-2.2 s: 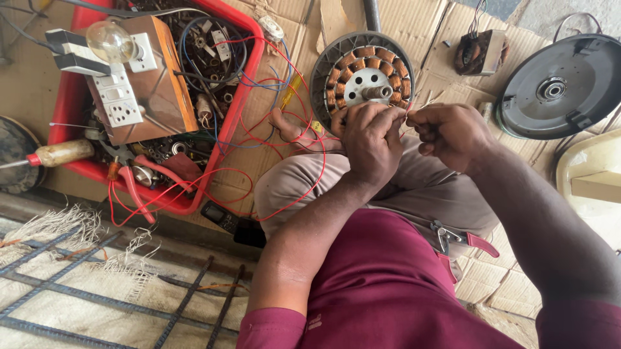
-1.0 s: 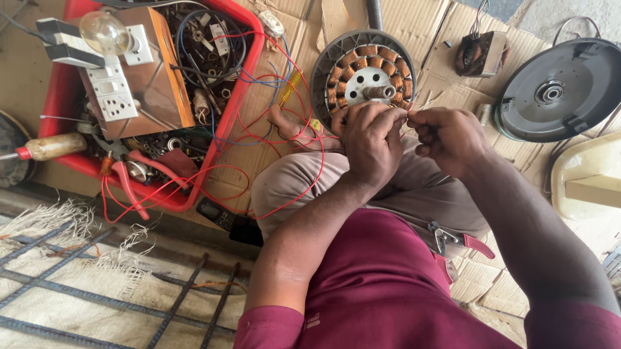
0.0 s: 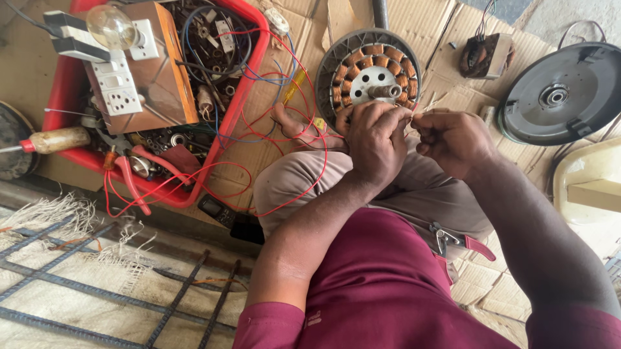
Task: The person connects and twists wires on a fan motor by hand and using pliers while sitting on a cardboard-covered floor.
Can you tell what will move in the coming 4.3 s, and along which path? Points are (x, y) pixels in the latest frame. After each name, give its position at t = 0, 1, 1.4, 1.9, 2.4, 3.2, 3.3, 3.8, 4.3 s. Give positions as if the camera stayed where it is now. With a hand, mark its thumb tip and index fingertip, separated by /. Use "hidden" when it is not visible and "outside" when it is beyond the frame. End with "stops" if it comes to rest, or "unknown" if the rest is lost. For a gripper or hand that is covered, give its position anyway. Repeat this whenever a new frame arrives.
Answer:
right hand: (422, 116)/(418, 120) (424, 119)/(421, 124) (438, 125)/(436, 114) (420, 128)/(428, 121) (435, 129)/(434, 109) (437, 121)/(426, 127) (442, 126)/(437, 120) (419, 131)/(425, 120) (437, 126)/(437, 112)

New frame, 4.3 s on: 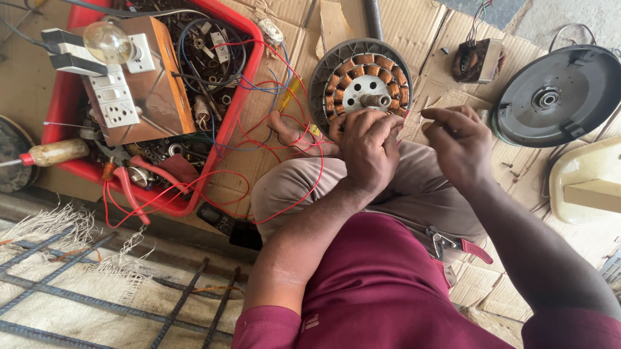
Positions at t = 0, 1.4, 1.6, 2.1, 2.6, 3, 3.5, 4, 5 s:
right hand: (428, 127)/(427, 114) (412, 130)/(416, 125) (419, 123)/(413, 129) (413, 134)/(418, 118) (419, 123)/(410, 128) (415, 135)/(419, 120) (417, 125)/(415, 132) (419, 134)/(419, 120) (416, 137)/(419, 123)

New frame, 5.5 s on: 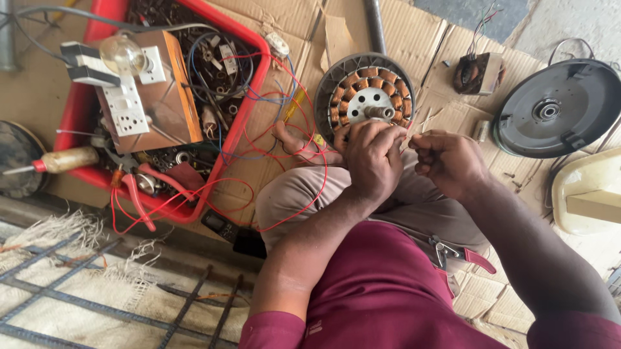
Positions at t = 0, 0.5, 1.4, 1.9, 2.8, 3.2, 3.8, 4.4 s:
right hand: (421, 135)/(419, 139) (420, 143)/(424, 128) (427, 145)/(429, 132) (412, 146)/(419, 131) (413, 146)/(419, 131) (420, 131)/(418, 134) (419, 145)/(422, 132) (421, 137)/(420, 141)

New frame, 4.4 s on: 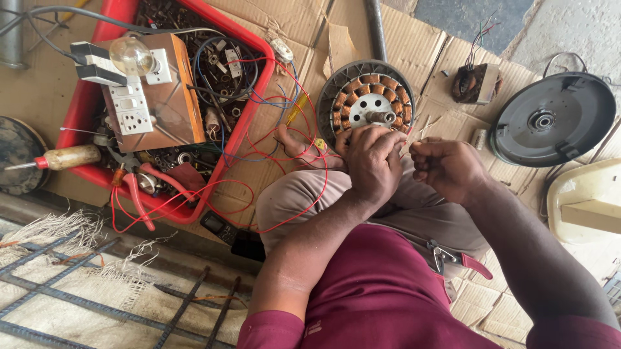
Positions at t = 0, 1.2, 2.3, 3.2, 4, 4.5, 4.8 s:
right hand: (418, 143)/(417, 147) (428, 150)/(430, 139) (418, 150)/(421, 136) (423, 150)/(428, 140) (425, 141)/(419, 147) (414, 149)/(419, 138) (419, 140)/(420, 143)

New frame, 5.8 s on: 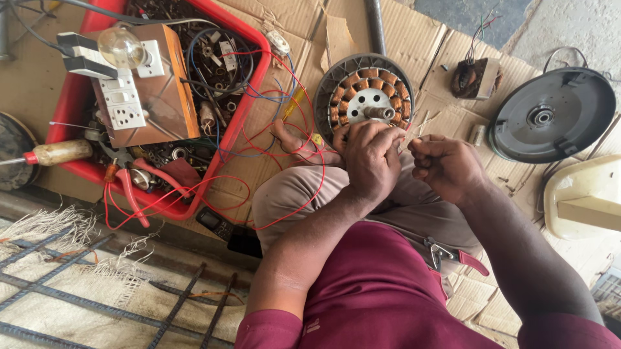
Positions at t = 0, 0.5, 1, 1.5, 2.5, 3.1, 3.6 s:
right hand: (420, 140)/(416, 142) (412, 151)/(419, 137) (416, 140)/(420, 144) (412, 153)/(422, 140) (422, 137)/(414, 141) (431, 139)/(424, 139) (416, 136)/(419, 128)

